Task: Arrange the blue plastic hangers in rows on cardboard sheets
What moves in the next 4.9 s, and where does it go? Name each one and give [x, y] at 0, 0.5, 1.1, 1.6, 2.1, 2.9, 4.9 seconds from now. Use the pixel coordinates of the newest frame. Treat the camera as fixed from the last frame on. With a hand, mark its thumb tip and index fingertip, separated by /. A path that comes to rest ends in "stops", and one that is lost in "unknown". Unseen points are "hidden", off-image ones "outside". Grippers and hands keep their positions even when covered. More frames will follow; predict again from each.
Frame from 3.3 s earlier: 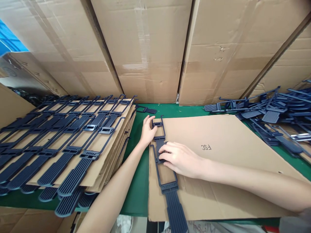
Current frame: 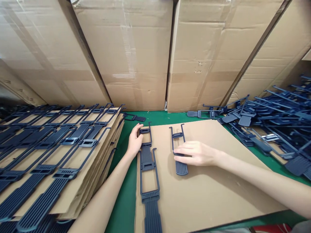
blue plastic hanger: [179, 149] [180, 150] [191, 155] [194, 157] [175, 155] [164, 144] [161, 142]
left hand: [141, 137]/[144, 126] [141, 137]/[144, 126] [141, 136]/[145, 128] [142, 136]/[145, 128] [141, 137]/[146, 128] [153, 142]/[156, 132] [153, 142]/[154, 133]
right hand: [184, 158]/[177, 159] [181, 156]/[177, 151] [187, 162]/[189, 160] [188, 154]/[184, 151] [184, 156]/[181, 154] [167, 156]/[161, 150] unknown

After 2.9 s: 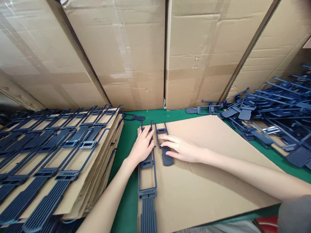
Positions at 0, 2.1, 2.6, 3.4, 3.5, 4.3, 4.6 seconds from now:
blue plastic hanger: [201, 110] [201, 110] [201, 110] [200, 109] [200, 109] [189, 112] [180, 133]
left hand: [153, 140]/[155, 131] [153, 140]/[154, 131] [152, 140]/[155, 131] [143, 136]/[139, 125] [142, 136]/[138, 125] [142, 138]/[142, 128] [141, 139]/[142, 129]

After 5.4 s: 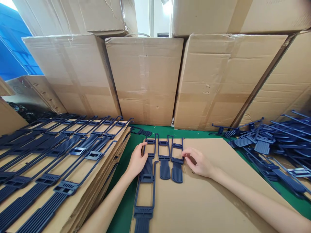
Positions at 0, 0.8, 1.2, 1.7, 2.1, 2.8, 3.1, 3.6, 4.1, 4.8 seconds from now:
blue plastic hanger: [177, 159] [193, 162] [193, 162] [199, 160] [197, 169] [195, 183] [193, 184] [189, 195] [187, 206] [176, 205]
left hand: [145, 153]/[148, 144] [148, 153]/[152, 146] [154, 153]/[159, 154] [154, 153]/[158, 153] [156, 151]/[161, 150] [164, 161]/[170, 153] [163, 161]/[173, 154] [159, 163]/[166, 152] [163, 168]/[167, 147] [157, 164]/[168, 152]
right hand: [187, 158]/[182, 157] [195, 147]/[195, 146] [194, 147]/[192, 144] [202, 147]/[194, 146] [195, 152]/[191, 148] [187, 165]/[184, 157] [185, 166]/[179, 157] [186, 172]/[184, 167] [183, 182]/[181, 177] [177, 184]/[175, 179]

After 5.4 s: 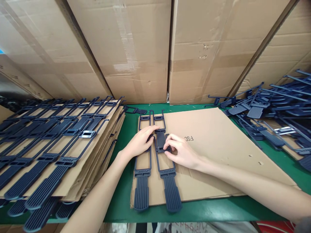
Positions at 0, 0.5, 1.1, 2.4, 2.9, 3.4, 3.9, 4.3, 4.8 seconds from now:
blue plastic hanger: [259, 104] [259, 104] [259, 104] [247, 102] [244, 91] [223, 105] [194, 150] [222, 121] [202, 140]
left hand: [152, 137]/[161, 128] [152, 137]/[161, 129] [152, 136]/[160, 134] [152, 136]/[160, 135] [152, 136]/[159, 135] [152, 136]/[160, 135] [152, 136]/[160, 136] [152, 137]/[160, 136] [154, 135]/[161, 131]
right hand: [168, 152]/[166, 152] [166, 151]/[164, 152] [211, 113]/[204, 109] [237, 109]/[228, 105] [242, 86]/[242, 81] [246, 89]/[240, 82] [212, 164]/[194, 170] [235, 125]/[241, 119] [224, 153]/[219, 152]

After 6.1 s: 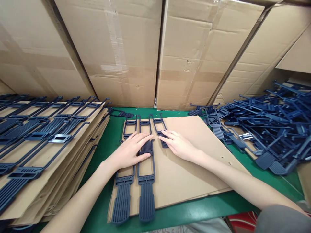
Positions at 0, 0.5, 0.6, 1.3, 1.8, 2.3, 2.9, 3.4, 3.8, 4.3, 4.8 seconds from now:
blue plastic hanger: [214, 122] [214, 122] [214, 122] [217, 122] [207, 132] [183, 162] [183, 161] [170, 167] stops
right hand: [168, 142]/[159, 138] [169, 141]/[162, 136] [178, 132]/[173, 128] [217, 127]/[221, 118] [217, 137]/[213, 133] [188, 195]/[182, 182] [180, 146]/[177, 144] [169, 153]/[167, 150] [167, 153]/[163, 150] [177, 138]/[174, 136] unknown

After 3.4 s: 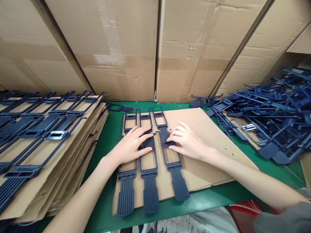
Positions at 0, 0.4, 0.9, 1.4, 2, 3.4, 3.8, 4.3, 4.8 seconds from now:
blue plastic hanger: [233, 127] [233, 127] [233, 127] [233, 127] [227, 124] [193, 137] [196, 136] stops
right hand: [171, 147]/[168, 143] [169, 146]/[164, 144] [178, 131]/[176, 129] unknown

